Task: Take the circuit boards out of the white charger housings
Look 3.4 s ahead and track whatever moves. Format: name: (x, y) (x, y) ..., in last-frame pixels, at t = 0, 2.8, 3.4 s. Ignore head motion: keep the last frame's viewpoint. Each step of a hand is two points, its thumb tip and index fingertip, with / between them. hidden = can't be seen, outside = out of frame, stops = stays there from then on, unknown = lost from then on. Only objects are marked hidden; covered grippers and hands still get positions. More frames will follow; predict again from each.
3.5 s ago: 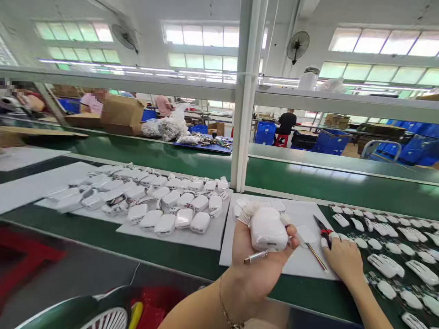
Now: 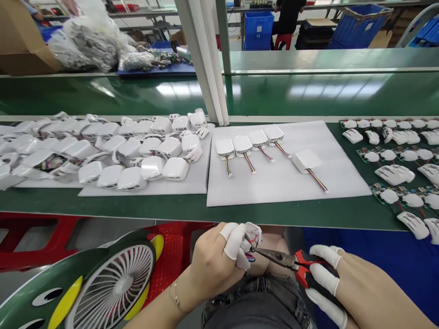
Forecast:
white charger housing with plug cap: (250, 239) (245, 228) (239, 188)
red and black needle-nose pliers: (296, 262) hidden (275, 193)
left hand: (234, 246)/(246, 227) (269, 240)/(249, 207) (247, 198)/(242, 182)

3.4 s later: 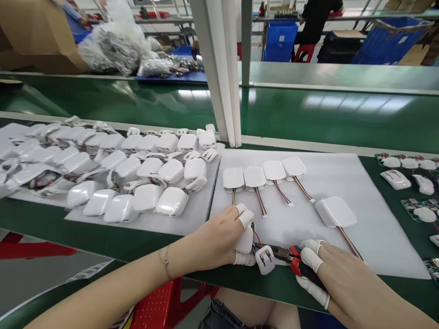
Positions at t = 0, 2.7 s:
left hand: (253, 254)/(249, 233) (249, 249)/(255, 227)
right hand: (304, 269)/(307, 279) (321, 292)/(318, 291)

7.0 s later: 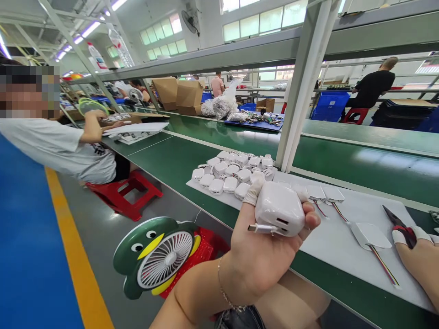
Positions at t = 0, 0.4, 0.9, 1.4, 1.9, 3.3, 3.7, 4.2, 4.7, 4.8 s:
white charger housing with plug cap: (279, 208) (284, 209) (291, 212) (284, 211) (285, 214) (284, 228) (275, 226) (266, 227) (270, 257) (270, 255)
left hand: (265, 180)/(293, 190) (266, 188)/(286, 184) (275, 178)/(292, 178) (276, 185)/(292, 187) (274, 195)/(282, 197) (280, 205)/(282, 224) (272, 208)/(272, 219) (266, 217)/(265, 222) (268, 227)/(274, 232) (269, 229)/(275, 229)

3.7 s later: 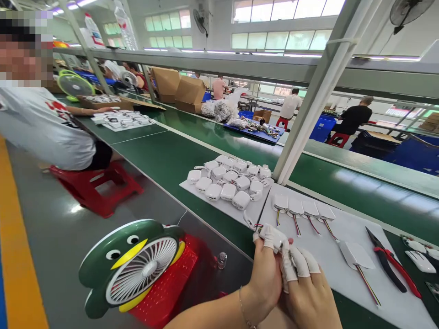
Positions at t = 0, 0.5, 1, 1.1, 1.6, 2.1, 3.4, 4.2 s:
white charger housing with plug cap: (278, 242) (269, 243) (272, 275) (272, 274) (274, 255) (265, 246) (263, 247) (257, 208)
left hand: (276, 224)/(274, 234) (266, 231)/(267, 237) (269, 242)/(274, 248) (270, 244)/(275, 245) (268, 234)/(276, 235) (269, 257)/(265, 227) (270, 247)/(257, 222) (254, 221)/(260, 205)
right hand: (291, 272)/(282, 249) (288, 269)/(273, 250) (290, 285)/(270, 278) (293, 285)/(270, 271) (344, 285)/(349, 258) (325, 301)/(330, 274) (280, 259)/(299, 231) (264, 209)/(260, 201)

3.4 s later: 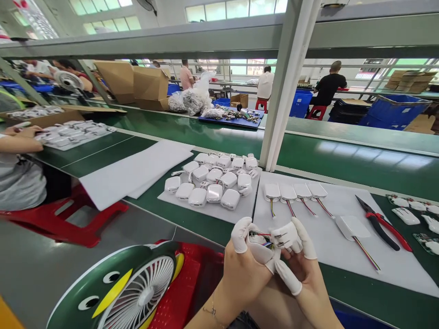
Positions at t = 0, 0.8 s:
white charger housing with plug cap: (261, 249) (249, 203)
left hand: (269, 246)/(249, 223) (248, 216)/(252, 199)
right hand: (280, 258)/(296, 221) (257, 202)/(251, 194)

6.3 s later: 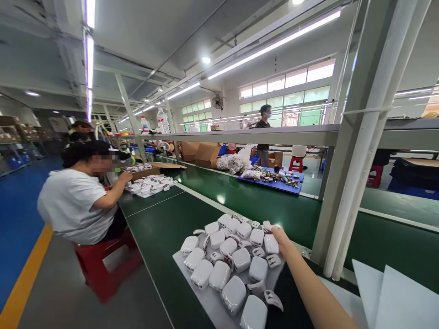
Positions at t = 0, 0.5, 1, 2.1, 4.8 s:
foam sheet loaded with white chargers: hidden (232, 265) (231, 262) (232, 263) (176, 211)

